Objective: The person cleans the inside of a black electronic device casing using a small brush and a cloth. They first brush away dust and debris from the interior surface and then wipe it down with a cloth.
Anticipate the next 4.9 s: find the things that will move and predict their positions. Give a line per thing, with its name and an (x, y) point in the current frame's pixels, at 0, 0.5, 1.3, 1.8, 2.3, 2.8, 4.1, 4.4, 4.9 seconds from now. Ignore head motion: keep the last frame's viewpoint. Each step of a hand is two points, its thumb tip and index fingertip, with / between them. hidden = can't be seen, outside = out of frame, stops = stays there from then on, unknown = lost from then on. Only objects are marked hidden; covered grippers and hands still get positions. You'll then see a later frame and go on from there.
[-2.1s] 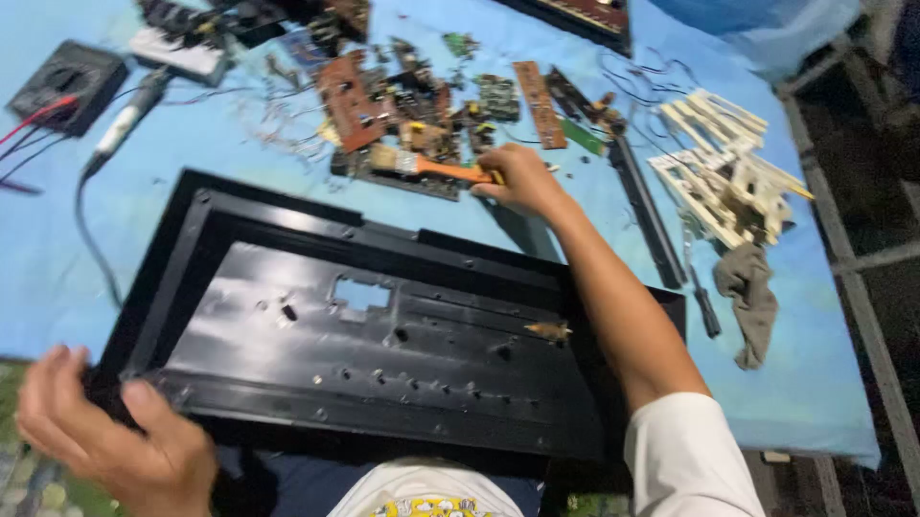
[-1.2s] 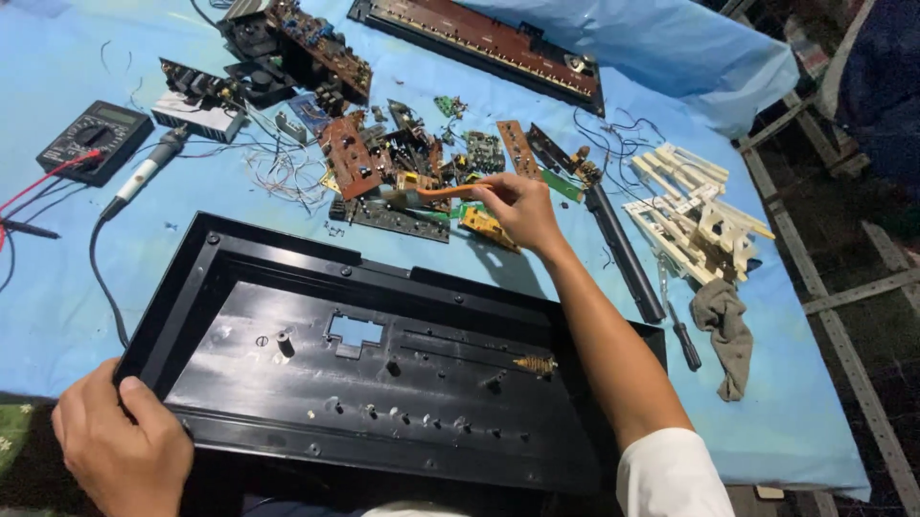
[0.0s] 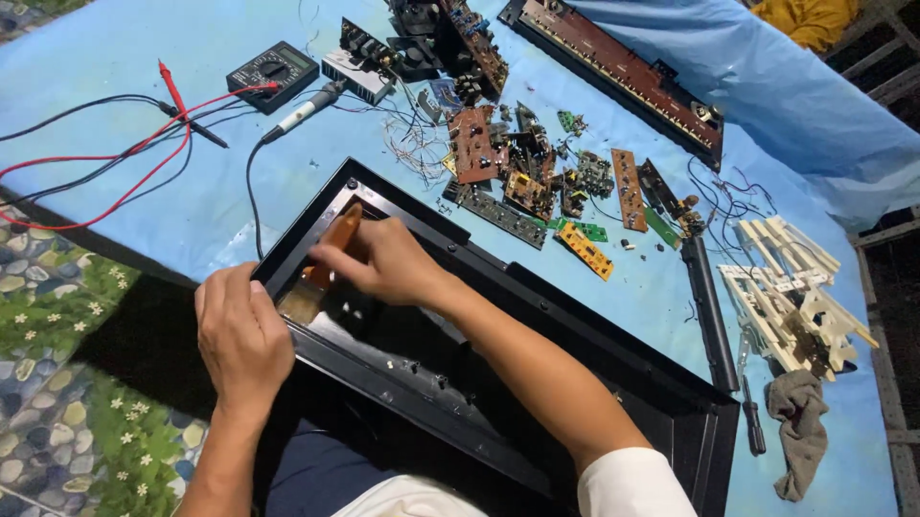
small brush with orange handle: (322, 266) (394, 197) (410, 229) (444, 254) (452, 262) (453, 273) (433, 341) (448, 327) (488, 298)
black plastic device casing: (467, 366) (464, 350) stops
left hand: (258, 284)/(258, 266) (255, 285)/(260, 265) (253, 289)/(256, 268) (255, 298)/(255, 270) (253, 296)/(256, 269) (255, 298)/(255, 269) (259, 298)/(261, 269) stops
right hand: (318, 255)/(332, 263) (376, 186)/(393, 201) (384, 221)/(393, 237) (429, 230)/(444, 261) (434, 237)/(453, 270) (438, 257)/(453, 281) (425, 344)/(426, 338) (439, 337)/(438, 334) (476, 308)/(475, 299)

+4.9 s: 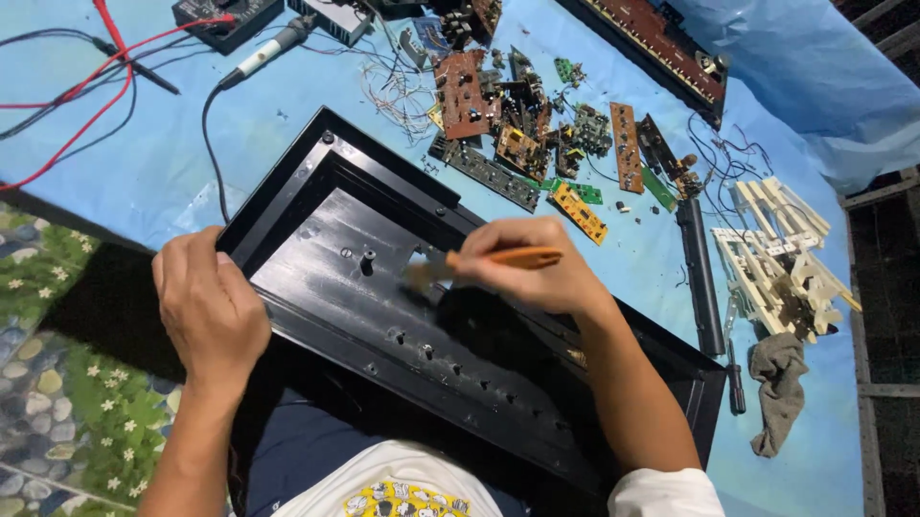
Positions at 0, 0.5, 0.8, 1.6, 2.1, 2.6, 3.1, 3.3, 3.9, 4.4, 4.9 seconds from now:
small brush with orange handle: (479, 263) (487, 269) (490, 261) (475, 249) (469, 245) (413, 211) (433, 207) (466, 227) (496, 251) (493, 264) (506, 259)
right hand: (464, 274)/(464, 264) (471, 280)/(472, 269) (474, 272)/(471, 259) (458, 255)/(455, 250) (449, 248)/(450, 242) (404, 198)/(411, 221) (421, 193)/(417, 206) (457, 209)/(461, 235) (485, 236)/(482, 256) (475, 265)/(476, 264) (493, 251)/(494, 257)

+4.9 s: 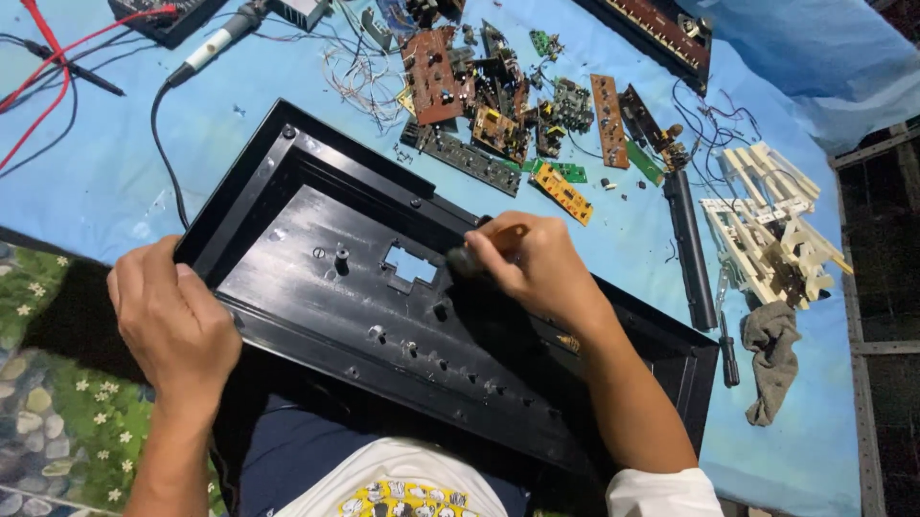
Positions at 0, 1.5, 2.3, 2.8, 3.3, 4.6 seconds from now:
small brush with orange handle: (486, 248) (443, 298) (440, 320) (462, 294) (513, 276) (451, 224)
black plastic device casing: (438, 313) (438, 313) (435, 316) (425, 315) (420, 310) (433, 307)
left hand: (185, 272)/(179, 241) (175, 273)/(172, 239) (194, 170)/(145, 153) (236, 132)/(218, 160) (241, 134)/(225, 159) (247, 136)/(234, 157)
right hand: (471, 241)/(474, 246) (428, 305)/(436, 304) (422, 335)/(424, 330) (450, 309)/(450, 301) (510, 289)/(503, 280) (442, 229)/(437, 213)

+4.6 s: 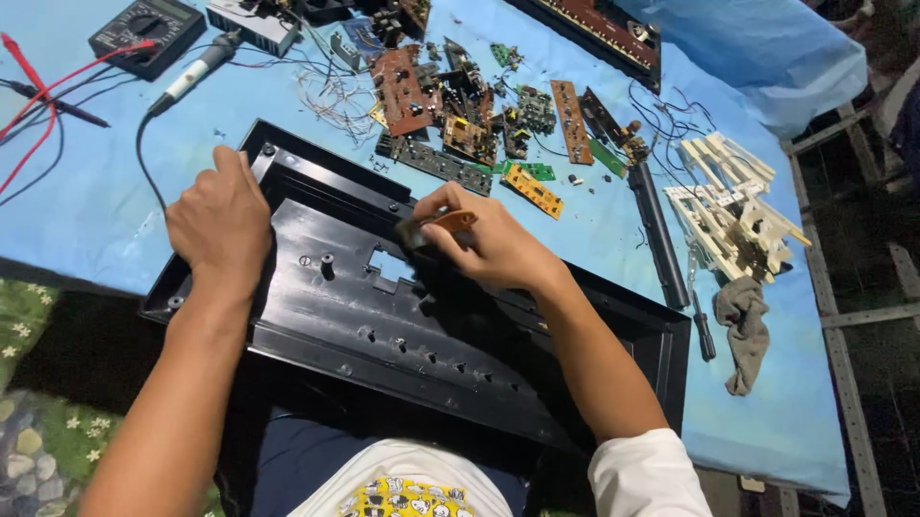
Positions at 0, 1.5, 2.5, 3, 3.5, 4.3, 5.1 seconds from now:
small brush with orange handle: (434, 227) (449, 247) (551, 266) (629, 318) (638, 347) (660, 358) (591, 394)
black plastic device casing: (424, 309) (423, 307) (417, 312) (417, 314) (409, 312) (416, 311) (406, 338)
left hand: (236, 159)/(225, 180) (235, 157)/(223, 178) (238, 157)/(223, 177) (246, 154)/(239, 176) (239, 152)/(231, 174) (228, 155)/(213, 179) (220, 177)/(205, 197)
right hand: (426, 232)/(420, 218) (449, 251)/(441, 248) (544, 267)/(545, 279) (626, 325)/(621, 320) (638, 347)/(630, 345) (654, 360)/(652, 357) (593, 379)/(586, 384)

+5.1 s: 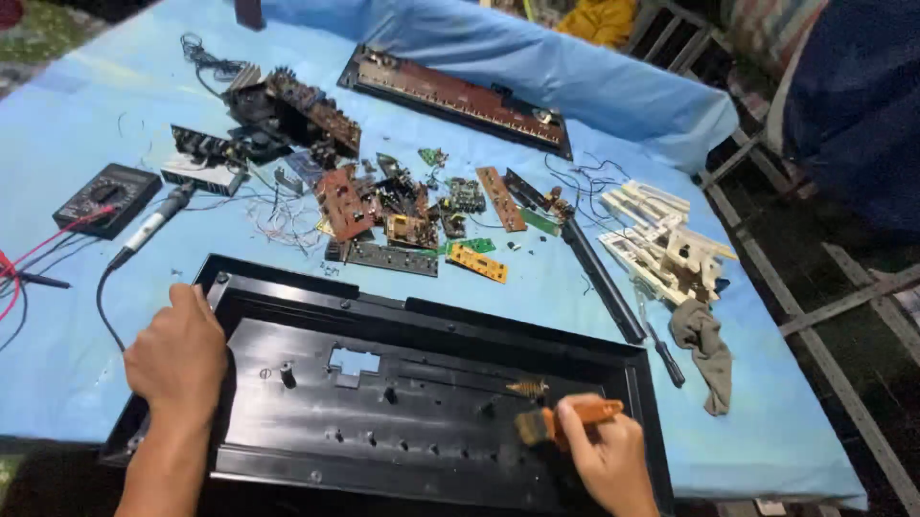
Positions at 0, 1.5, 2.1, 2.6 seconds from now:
small brush with orange handle: (568, 418) (579, 403) (559, 405) (560, 388)
black plastic device casing: (391, 396) (395, 355) stops
left hand: (196, 279)/(184, 300) (221, 161)/(200, 163) (211, 239)/(194, 243) (196, 240)/(179, 250)
right hand: (566, 403)/(562, 409) (576, 399)/(571, 402) (558, 395)/(553, 398) (557, 380)/(552, 379)

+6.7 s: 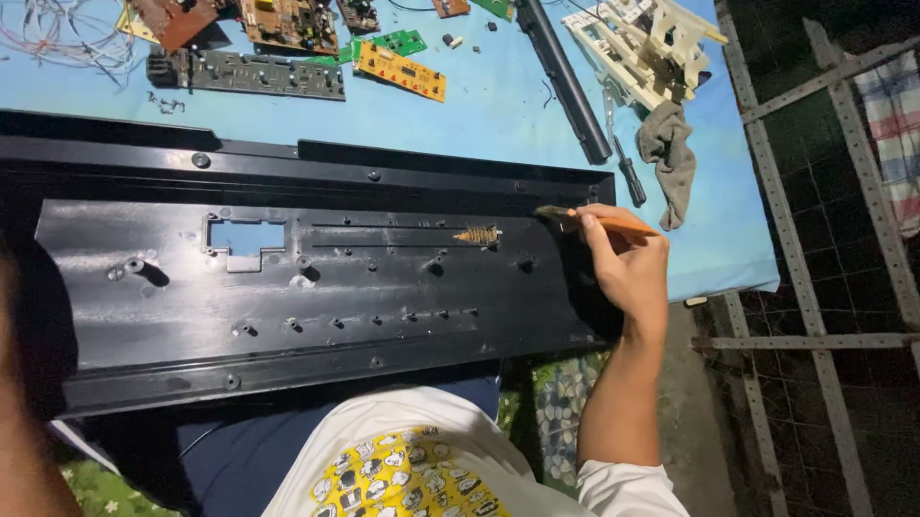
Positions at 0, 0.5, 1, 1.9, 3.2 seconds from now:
small brush with orange handle: (592, 221) (556, 214) (505, 197) (551, 222) (542, 240)
right hand: (579, 224)/(570, 222) (549, 210)/(536, 212) (501, 201)/(490, 199) (545, 223)/(550, 220) (526, 241)/(522, 234)

